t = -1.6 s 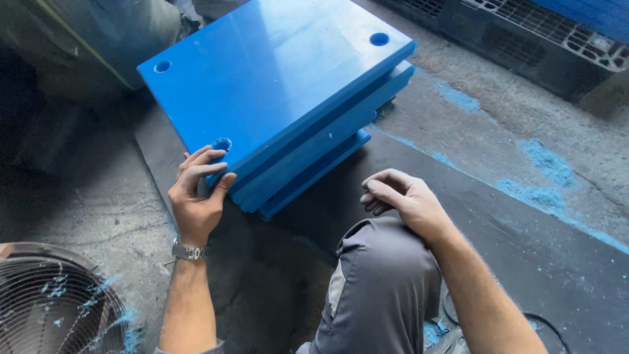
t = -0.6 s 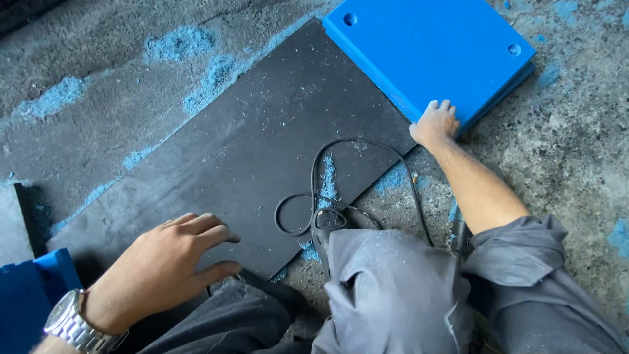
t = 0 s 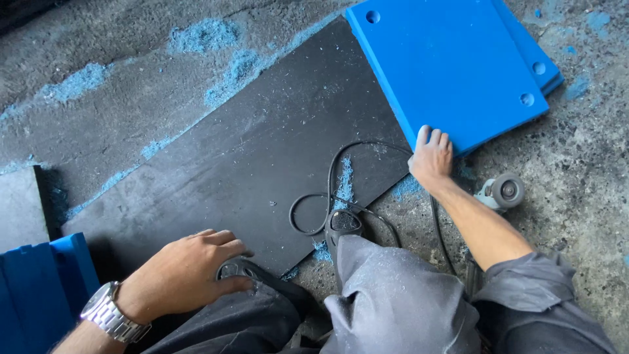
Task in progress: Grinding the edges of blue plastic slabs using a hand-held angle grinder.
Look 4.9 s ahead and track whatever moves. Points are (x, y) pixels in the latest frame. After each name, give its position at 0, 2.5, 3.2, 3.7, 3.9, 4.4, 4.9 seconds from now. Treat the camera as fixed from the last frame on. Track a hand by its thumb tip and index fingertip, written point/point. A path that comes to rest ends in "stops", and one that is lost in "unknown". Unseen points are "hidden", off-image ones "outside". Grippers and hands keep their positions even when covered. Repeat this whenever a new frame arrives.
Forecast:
blue plastic slab with corner holes: (447, 64) (202, 179) (205, 184) (283, 150) (285, 145) (225, 167) (192, 181)
corded angle grinder: (491, 200) (491, 200) (491, 200) (489, 231) (491, 223) (496, 186) hidden
left hand: (252, 291)/(247, 255) (70, 255)/(15, 250) (218, 179)/(184, 161) (227, 151)/(190, 144) (233, 150)/(196, 135) (230, 156)/(193, 138) (222, 173)/(190, 151)
right hand: (419, 155)/(428, 127) (406, 40)/(402, 51) (349, 96)/(345, 96) (462, 241)/(500, 248) (466, 232)/(505, 240) (486, 209)/(501, 200) unknown

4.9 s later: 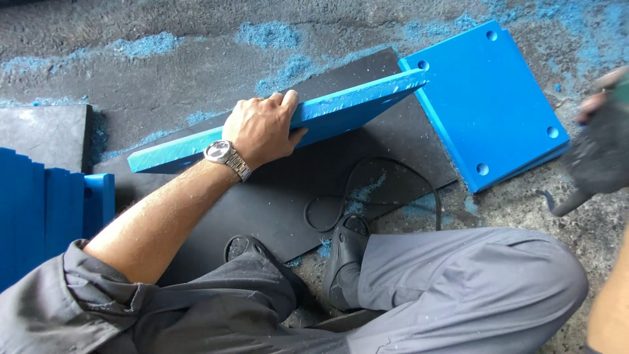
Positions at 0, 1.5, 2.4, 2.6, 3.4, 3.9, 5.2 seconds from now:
blue plastic slab with corner holes: (310, 118) (308, 128) (307, 125) (306, 123) (272, 132) (273, 129) (257, 127)
corded angle grinder: hidden (462, 143) (415, 147) (456, 134) (366, 151) (393, 143) (320, 159)
left hand: (303, 133)/(285, 106) (300, 141)/(284, 113) (301, 140)/(288, 112) (300, 139)/(289, 110) (209, 159)/(172, 142) (201, 159)/(160, 141) (191, 158)/(153, 148)

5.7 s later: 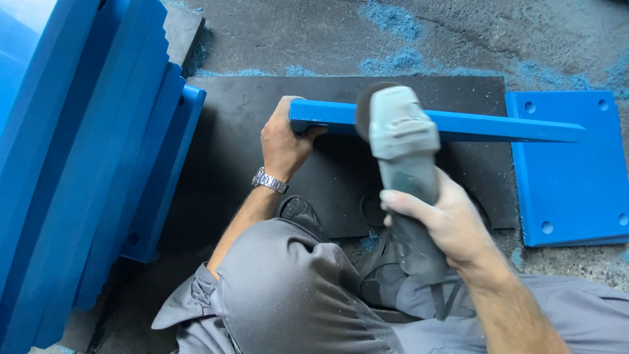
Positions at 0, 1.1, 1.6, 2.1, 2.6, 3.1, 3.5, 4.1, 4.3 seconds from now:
blue plastic slab with corner holes: (442, 126) (430, 128) (446, 132) (465, 132) (419, 133) (410, 139) (442, 123) (380, 112) (377, 118)
corded angle grinder: (408, 177) (340, 173) (399, 201) (439, 198) (590, 222) (582, 226) outside (620, 271) (616, 276)
left hand: (326, 125)/(305, 105) (319, 123)/(300, 102) (323, 128)/(304, 104) (326, 130)/(309, 111) (325, 134)/(309, 115) (320, 136)/(304, 114) (356, 110)/(353, 74) (520, 119)/(533, 94) (513, 122)/(524, 100)
right hand: (389, 195)/(393, 180) (322, 197)/(335, 174) (398, 223)/(385, 202) (442, 208)/(421, 201) (599, 232)/(557, 208) (591, 234)/(554, 217) outside outside/(582, 258) outside/(579, 259)

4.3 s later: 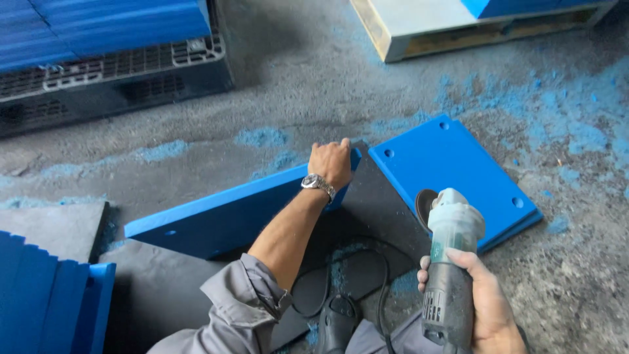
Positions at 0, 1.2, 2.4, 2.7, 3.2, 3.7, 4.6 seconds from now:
blue plastic slab with corner holes: (241, 211) (292, 167) (298, 213) stops
corded angle grinder: (452, 261) (469, 258) (453, 234) (448, 237) (445, 240) (433, 245) (455, 238)
left hand: (347, 168)/(343, 150) (229, 178)/(202, 163) (221, 258)/(210, 231) (224, 258)/(213, 233) (225, 256)/(213, 230) (227, 252)/(213, 228) (230, 251)/(215, 227)
right hand: (453, 249)/(427, 258) (471, 274)/(447, 248) (439, 247)/(436, 226) (434, 248)/(433, 227) (430, 253)/(429, 233) (419, 257)/(420, 237) (441, 247)/(437, 225)

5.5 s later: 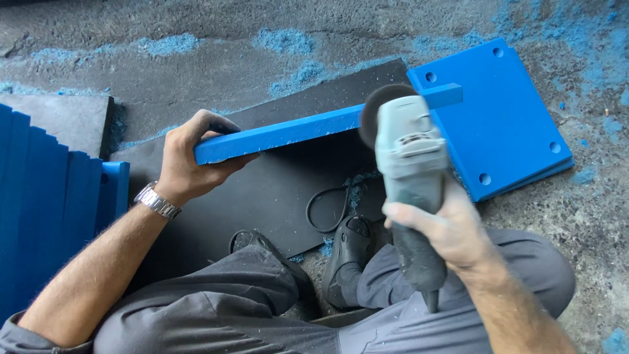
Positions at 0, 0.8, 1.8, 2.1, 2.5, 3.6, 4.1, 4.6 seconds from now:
blue plastic slab with corner holes: (329, 124) (303, 133) (294, 128) (321, 126) (321, 124) (323, 133) (324, 101) (292, 74)
corded angle grinder: (413, 187) (355, 193) (346, 194) (266, 209) (272, 214) (427, 195) (525, 193) (505, 194)
left hand: (252, 161)/(230, 132) (253, 161)/(234, 133) (249, 156)/(230, 134) (245, 160)/(226, 131) (247, 159)/(229, 134) (250, 171)/(239, 149) (248, 130)/(220, 99) (378, 60)/(378, 15)
right hand: (396, 204)/(401, 180) (339, 216)/(347, 184) (323, 217)/(332, 189) (247, 243)/(262, 201) (253, 245)/(271, 205) (426, 198)/(405, 189) (543, 190)/(507, 182) (516, 192)/(478, 189)

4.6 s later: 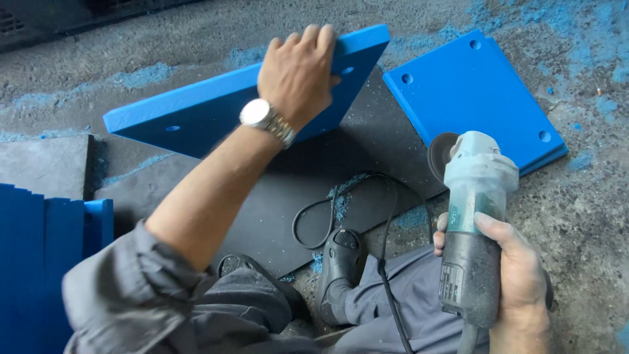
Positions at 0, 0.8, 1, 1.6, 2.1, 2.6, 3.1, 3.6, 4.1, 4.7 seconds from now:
blue plastic slab with corner holes: (241, 108) (273, 91) (277, 114) (239, 150) (235, 158) (235, 155) (218, 172) (233, 169) (243, 169) (259, 143)
corded angle grinder: (476, 216) (477, 220) (476, 216) (427, 234) (365, 244) (112, 300) (241, 241) (264, 246) (408, 162) (477, 237)
left hand: (330, 81)/(321, 37) (249, 24)/(250, 8) (215, 114)/(180, 85) (153, 201)/(127, 184) (157, 211)/(123, 198) (147, 206)/(132, 197) (159, 214)/(130, 203) (164, 219)/(134, 207) (162, 220)/(133, 208) (228, 166)/(216, 142)
right hand: (486, 215)/(450, 210) (488, 222)/(451, 216) (485, 221)/(448, 216) (419, 250)/(410, 220) (353, 267)/(354, 229) (80, 336)/(116, 289) (222, 252)/(238, 236) (250, 259)/(262, 235) (401, 158)/(391, 161) (481, 232)/(455, 228)

